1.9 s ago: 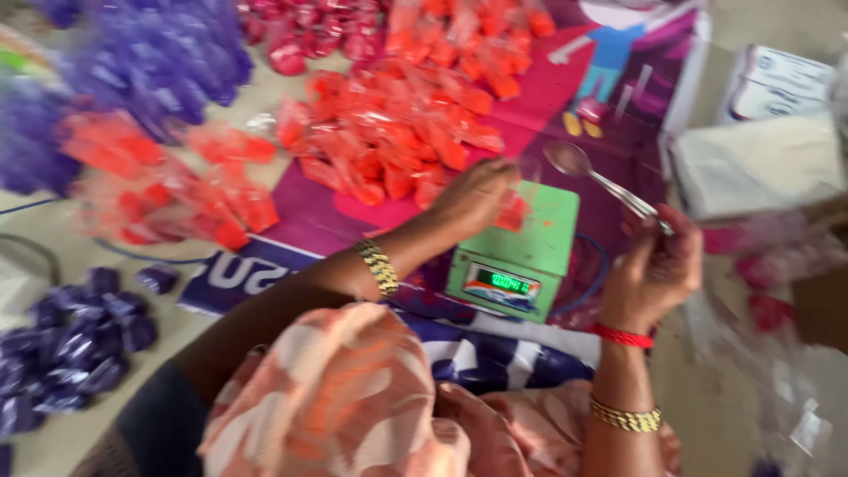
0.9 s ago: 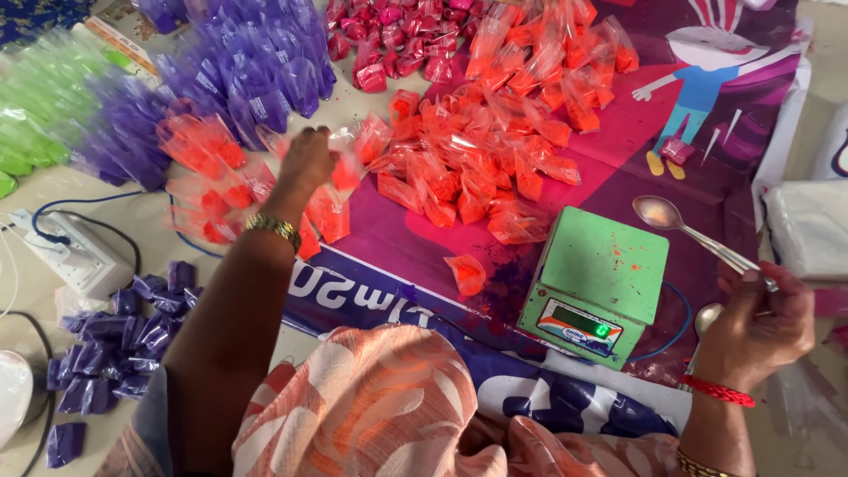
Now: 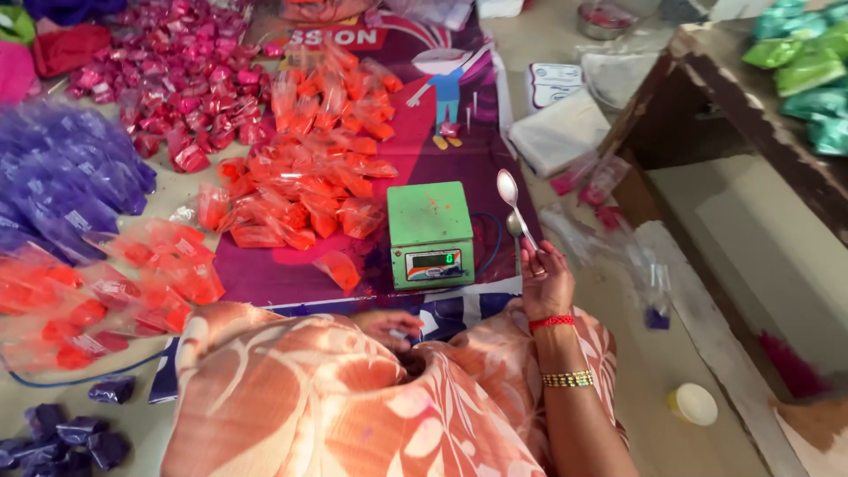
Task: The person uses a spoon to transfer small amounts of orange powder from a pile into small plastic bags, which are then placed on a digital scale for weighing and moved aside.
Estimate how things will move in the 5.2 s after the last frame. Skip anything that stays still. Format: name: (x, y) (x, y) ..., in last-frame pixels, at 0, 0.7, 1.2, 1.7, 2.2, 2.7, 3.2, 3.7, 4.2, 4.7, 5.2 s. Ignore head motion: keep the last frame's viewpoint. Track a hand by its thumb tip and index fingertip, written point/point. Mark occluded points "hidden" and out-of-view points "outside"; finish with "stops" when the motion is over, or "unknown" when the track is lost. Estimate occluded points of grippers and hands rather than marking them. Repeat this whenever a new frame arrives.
large steel spoon: (519, 217) (586, 192) (597, 198) (588, 230) (533, 202) (522, 181) (523, 190) (522, 190) (518, 195) stops
small bag of orange powder: (358, 216) (358, 216) (358, 216) (358, 216) (358, 216) (358, 216) (358, 216) (358, 216) (381, 218) (396, 219) (335, 224)
left hand: (409, 332)/(419, 313) (316, 457)/(330, 429) (267, 469)/(280, 439) (224, 395)/(234, 377) (159, 321)/(164, 301) (469, 352)/(458, 314) (477, 350)/(480, 343) (510, 347)/(514, 339) (401, 233)/(401, 229) (371, 234)/(370, 235) (314, 213)/(313, 213)
right hand: (545, 250)/(548, 243) (568, 220)/(570, 205) (575, 230)/(571, 219) (571, 263)/(564, 251) (527, 234)/(523, 222) (537, 223)/(531, 212) (538, 218)/(530, 209) (543, 220)/(535, 212) (540, 225)/(532, 217) stops

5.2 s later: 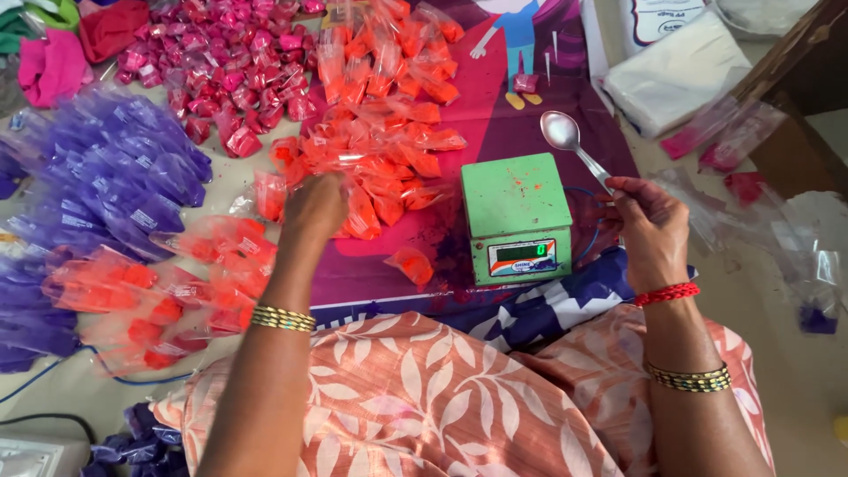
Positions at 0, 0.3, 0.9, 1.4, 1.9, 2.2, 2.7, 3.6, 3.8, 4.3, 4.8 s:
large steel spoon: (590, 162) (583, 164) (582, 166) (576, 170) (583, 164) (587, 159) (581, 162) (606, 177) (600, 176) (443, 215) hidden
small bag of orange powder: (358, 213) (368, 235) (368, 233) (376, 224) (495, 185) (498, 175) (489, 164) stops
open bag of orange powder: (412, 264) (412, 264) (412, 264) (412, 264) (412, 264) (412, 264) (412, 264) (412, 264) (412, 264) (412, 264) (387, 252)
left hand: (346, 188)/(346, 188) (375, 234)/(355, 232) (355, 223)/(351, 229) (384, 188)/(380, 189) (502, 163)/(502, 161) (495, 177)/(495, 159) (529, 313)/(527, 284) (546, 317)/(545, 296) (530, 299)/(527, 284) (382, 244)/(386, 245) (400, 251)/(409, 248)
right hand: (619, 191)/(608, 182) (615, 192)/(604, 185) (613, 195)/(604, 187) (607, 198)/(596, 192) (611, 191)/(598, 185) (615, 185)/(602, 179) (608, 185)/(597, 178) (626, 201)/(627, 189) (625, 204)/(626, 192) (475, 226)/(470, 213) (418, 257)/(405, 244)

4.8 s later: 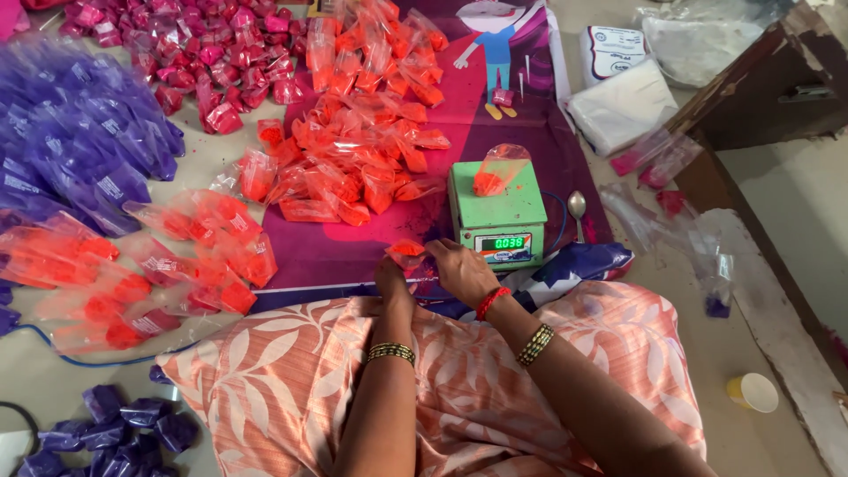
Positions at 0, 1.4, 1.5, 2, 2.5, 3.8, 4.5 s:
large steel spoon: hidden (504, 200) (533, 181) (561, 158) (561, 164) (553, 164) (579, 168)
open bag of orange powder: (407, 254) (409, 250) (410, 250) (409, 247) (407, 250) (409, 250) (440, 254)
left hand: (385, 256)/(391, 254) (379, 252)/(389, 249) (379, 251)/(389, 248) (374, 251)/(382, 250) (373, 253)/(381, 252) (370, 253)/(376, 253) (361, 251)/(362, 255)
right hand: (442, 261)/(429, 246) (552, 214)/(543, 209) (580, 197)/(573, 191) (603, 167)/(593, 162) (599, 168)/(589, 164) (594, 176)/(586, 172) (613, 195)/(608, 188)

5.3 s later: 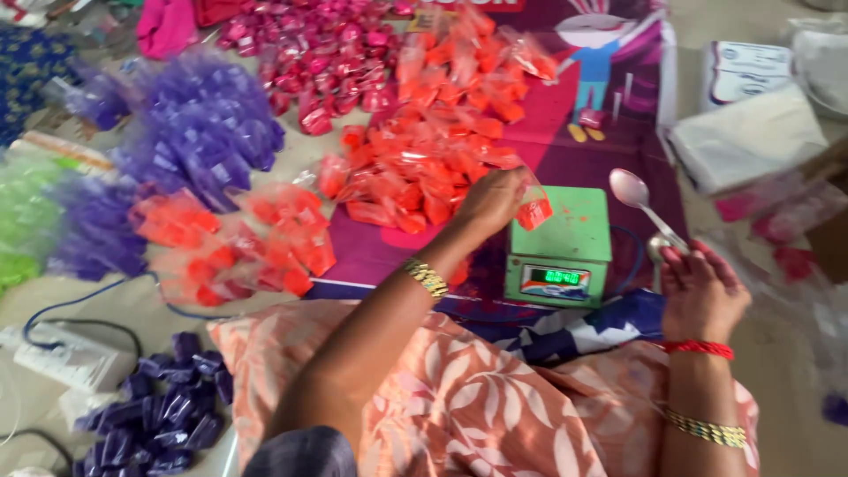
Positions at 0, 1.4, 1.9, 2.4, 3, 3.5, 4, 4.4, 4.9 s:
large steel spoon: (656, 219) (630, 232) (635, 233) (643, 231) (647, 231) (648, 227) (646, 227) (636, 225) (636, 224)
small bag of orange powder: hidden (466, 211) (462, 222) (410, 217) (405, 226) (408, 251) (406, 255) (425, 228) (552, 216)
left hand: (525, 186)/(525, 183) (471, 233)/(472, 225) (450, 197)/(450, 193) (399, 194)/(397, 199) (394, 219)/(396, 219) (417, 245)/(405, 238) (406, 258)/(395, 247) (438, 200)/(432, 199) (560, 198)/(553, 196)
right hand: (698, 253)/(697, 244) (677, 265)/(673, 254) (682, 263)/(675, 253) (686, 260)/(683, 252) (695, 259)/(690, 252) (694, 256)/(689, 248) (693, 256)/(686, 247) (684, 252)/(676, 242) (679, 250)/(671, 241)

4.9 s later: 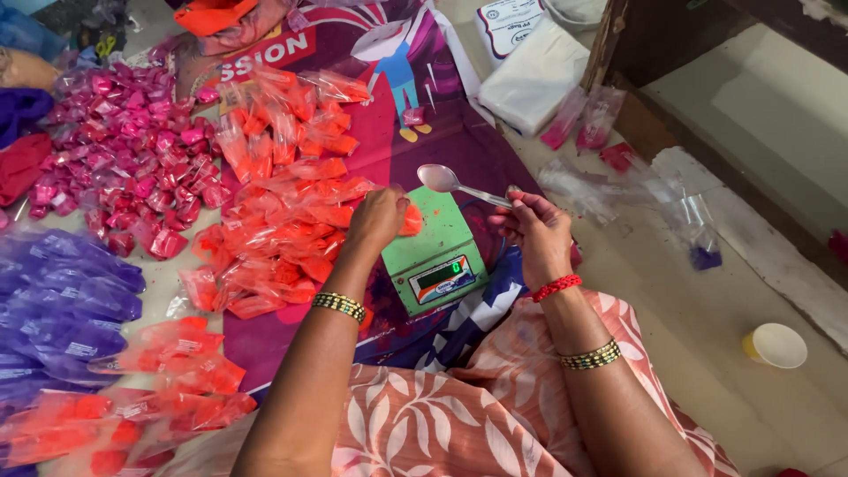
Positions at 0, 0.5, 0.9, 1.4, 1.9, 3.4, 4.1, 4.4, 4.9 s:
large steel spoon: (474, 193) (474, 190) (482, 190) (344, 266) hidden (356, 274) (393, 163) (387, 161) (377, 171)
small bag of orange powder: (408, 217) (391, 198) stops
open bag of orange powder: (364, 317) (364, 317) (364, 317) (364, 317) (339, 298) (325, 295) (324, 297) (322, 300) (314, 304)
left hand: (406, 198)/(401, 198) (321, 285)/(318, 277) (299, 293)/(298, 289) (316, 288)/(328, 289) (329, 292)/(349, 291) stops
right hand: (518, 201)/(509, 195) (519, 199)/(511, 194) (523, 204)/(517, 198) (378, 258)/(370, 245) (340, 306)/(321, 294) (387, 266)/(382, 266) (430, 148)/(426, 149) (422, 147)/(414, 144) (418, 180)/(398, 168)

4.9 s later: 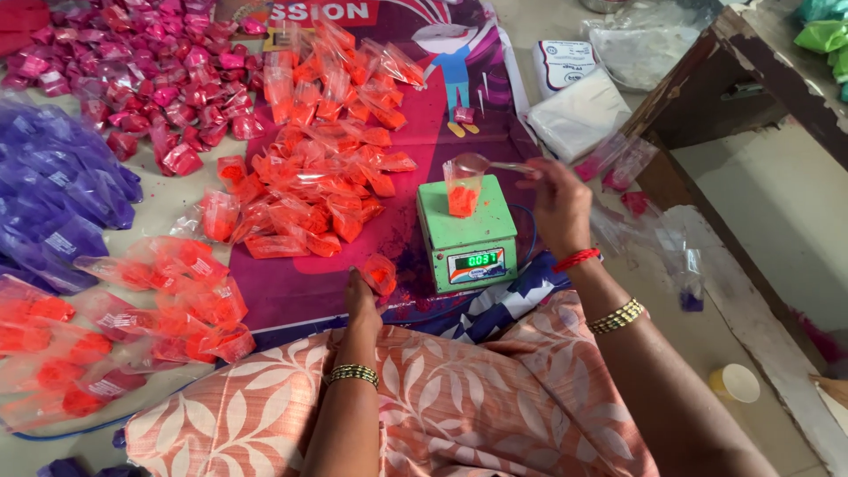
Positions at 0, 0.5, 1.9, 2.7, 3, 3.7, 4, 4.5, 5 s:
large steel spoon: (501, 166) (559, 181) (567, 209) (558, 221) (551, 223) (559, 222) (556, 222) (549, 211) (543, 204)
small bag of orange powder: (462, 191) (462, 191) (383, 237) hidden hidden hidden hidden hidden hidden
open bag of orange powder: (378, 274) (397, 286) stops
small bag of orange powder: (219, 213) (219, 213) (219, 213) (219, 213) (219, 213) (226, 237) (224, 236) (335, 281) (328, 249)
left hand: (351, 268)/(364, 274) (345, 271)/(351, 277) (365, 219)/(364, 216) (268, 319)/(266, 314) (229, 311)/(227, 309) (220, 232)/(224, 222) (195, 226)/(201, 224) (331, 280)/(328, 277) (335, 266)/(315, 258)
right hand: (536, 182)/(525, 168) (596, 205)/(592, 199) (600, 227)/(599, 221) (599, 240)/(597, 237) (593, 243)/(589, 242) (603, 245)/(598, 241) (600, 241)/(595, 237) (583, 228)/(580, 222) (578, 223)/(575, 218)

